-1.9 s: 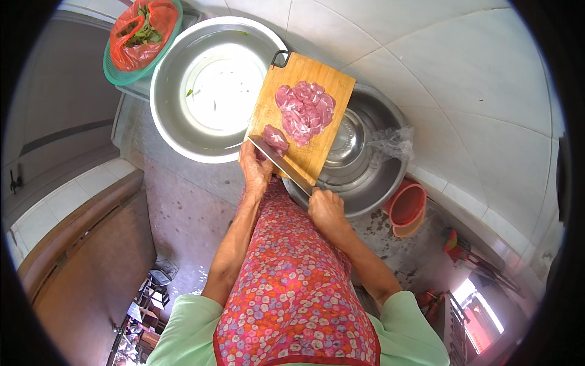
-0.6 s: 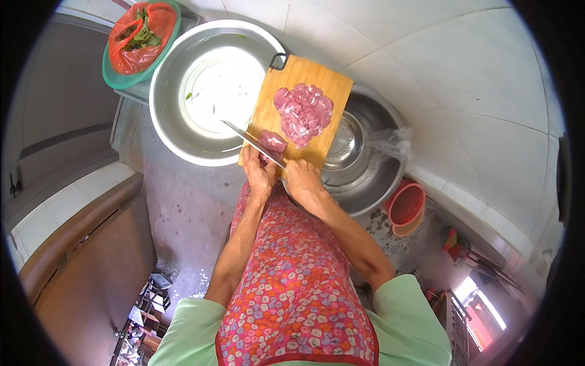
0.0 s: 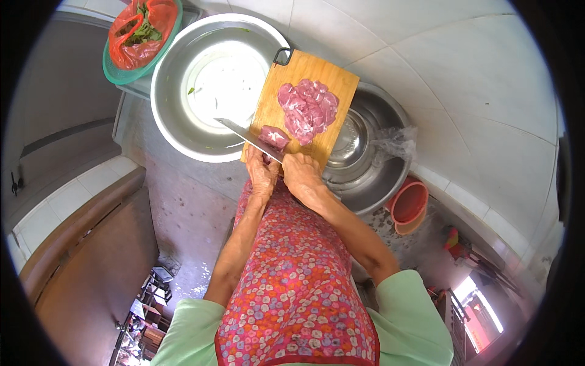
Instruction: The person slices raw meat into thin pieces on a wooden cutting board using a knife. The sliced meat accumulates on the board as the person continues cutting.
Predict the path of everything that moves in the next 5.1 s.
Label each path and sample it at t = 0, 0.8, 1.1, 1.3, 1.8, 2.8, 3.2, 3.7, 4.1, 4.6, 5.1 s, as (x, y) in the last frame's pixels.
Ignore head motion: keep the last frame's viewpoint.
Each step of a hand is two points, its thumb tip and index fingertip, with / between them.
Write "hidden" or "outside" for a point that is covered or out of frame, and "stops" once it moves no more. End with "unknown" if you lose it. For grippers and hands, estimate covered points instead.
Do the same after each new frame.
steel kitchen knife: (251, 140) (274, 152) (266, 148) (275, 152) (288, 165) (310, 169) (330, 165) (326, 166) (324, 165) (322, 165) (295, 158)
small chunk of raw meat: (267, 154) (272, 153) (270, 154) (272, 154) (270, 153) (272, 117) stops
left hand: (276, 154)/(270, 147) (278, 156)/(272, 146) (276, 153)/(269, 143) (278, 154)/(271, 142) (274, 154)/(270, 147) (274, 125)/(271, 113) (282, 139)/(265, 133) (287, 144)/(276, 136) (290, 145)/(273, 137) (277, 149)/(272, 141) (279, 156)/(278, 143)
right hand: (289, 166)/(289, 169) (306, 184)/(305, 182) (300, 184)/(301, 180) (305, 186)/(307, 184) (312, 202)/(315, 196) (326, 201)/(331, 207) (337, 199)/(340, 206) (336, 201)/(339, 207) (336, 199)/(339, 203) (335, 199)/(338, 204) (321, 192)/(326, 193)

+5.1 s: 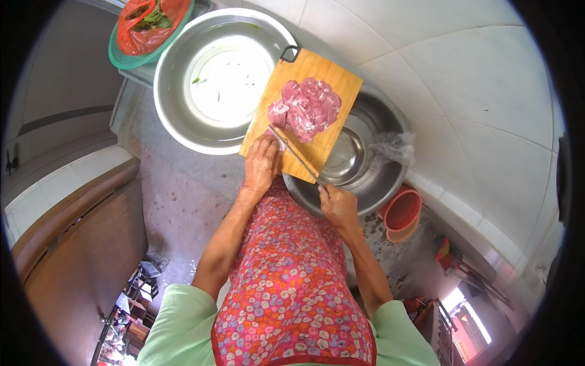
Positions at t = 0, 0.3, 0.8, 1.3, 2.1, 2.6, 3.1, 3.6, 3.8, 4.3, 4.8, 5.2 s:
steel kitchen knife: (296, 156) (291, 160) (305, 152) (309, 154) (305, 155) (297, 164) (282, 161) (284, 164) (301, 160) (306, 155) (304, 156) (297, 160)
thick slice of raw meat: (275, 141) (274, 142) (271, 138) (256, 143) (272, 144) stops
left hand: (280, 153)/(280, 139) (277, 154)/(282, 140) (283, 150)/(279, 134) (250, 135)/(254, 126) (277, 157)/(270, 138) (279, 158)/(271, 136) (271, 156)/(268, 140) (268, 156)/(264, 139) (273, 159)/(267, 139) (268, 142)/(271, 142) (271, 160)/(279, 142) (273, 157)/(271, 143)

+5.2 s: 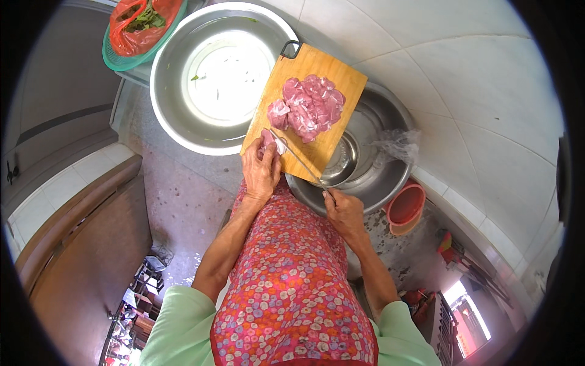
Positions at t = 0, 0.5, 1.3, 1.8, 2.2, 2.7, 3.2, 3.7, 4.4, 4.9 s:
steel kitchen knife: (298, 159) (291, 162) (291, 155) (299, 155) (290, 160) (282, 157) (259, 137) (271, 143) (291, 157) (290, 153)
right hand: (326, 194)/(329, 194) (324, 198)/(328, 187) (325, 186)/(329, 183) (325, 187)/(329, 189) (323, 192)/(325, 191) (313, 191)/(314, 190) (296, 174)/(298, 174) (304, 178)/(306, 178) (320, 189)/(321, 192) (319, 184)/(322, 187)

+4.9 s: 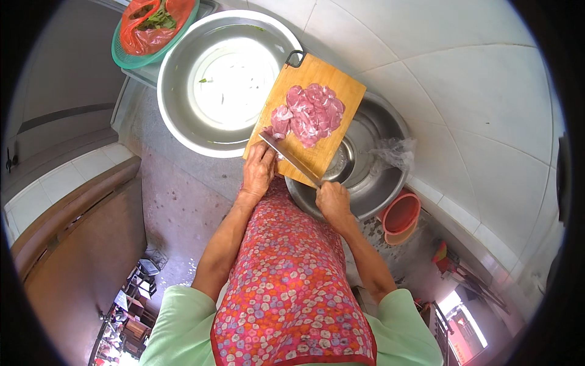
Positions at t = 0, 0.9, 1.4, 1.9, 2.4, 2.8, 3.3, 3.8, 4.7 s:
steel kitchen knife: (291, 159) (285, 162) (277, 153) (267, 145) (294, 158) (277, 157) (261, 142) (278, 151) (292, 165)
right hand: (319, 189)/(321, 193) (313, 196)/(315, 198) (304, 190)/(305, 186) (295, 184)/(296, 182) (322, 192)/(326, 197) (306, 193)/(308, 194) (295, 181)/(295, 179) (300, 185)/(303, 184) (323, 201)/(324, 203)

